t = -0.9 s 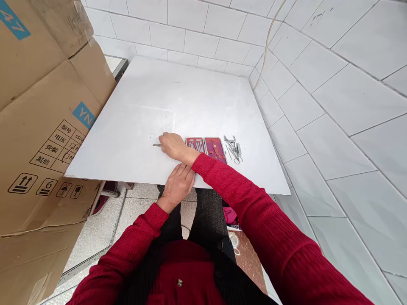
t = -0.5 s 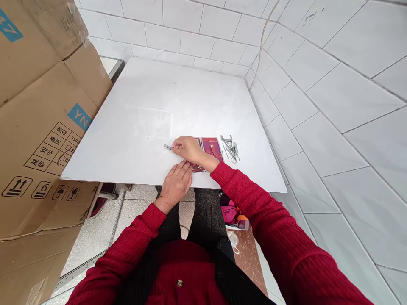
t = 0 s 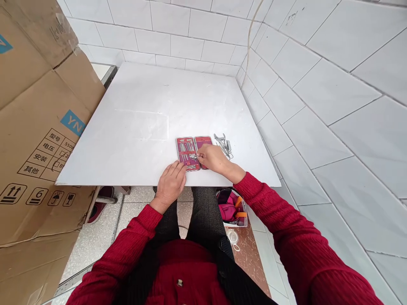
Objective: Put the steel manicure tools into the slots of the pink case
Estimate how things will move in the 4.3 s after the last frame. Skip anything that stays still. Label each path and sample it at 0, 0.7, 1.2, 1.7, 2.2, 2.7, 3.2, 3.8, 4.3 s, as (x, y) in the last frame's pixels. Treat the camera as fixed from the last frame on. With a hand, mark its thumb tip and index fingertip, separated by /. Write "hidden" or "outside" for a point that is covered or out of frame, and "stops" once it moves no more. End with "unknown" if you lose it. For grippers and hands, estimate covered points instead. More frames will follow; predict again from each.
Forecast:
right hand: (200, 157)/(198, 159) (197, 159)/(197, 160) (196, 160)/(196, 160) (194, 162)/(195, 161) (193, 162)/(193, 161) (196, 162)/(195, 161) (195, 162)/(195, 161) stops

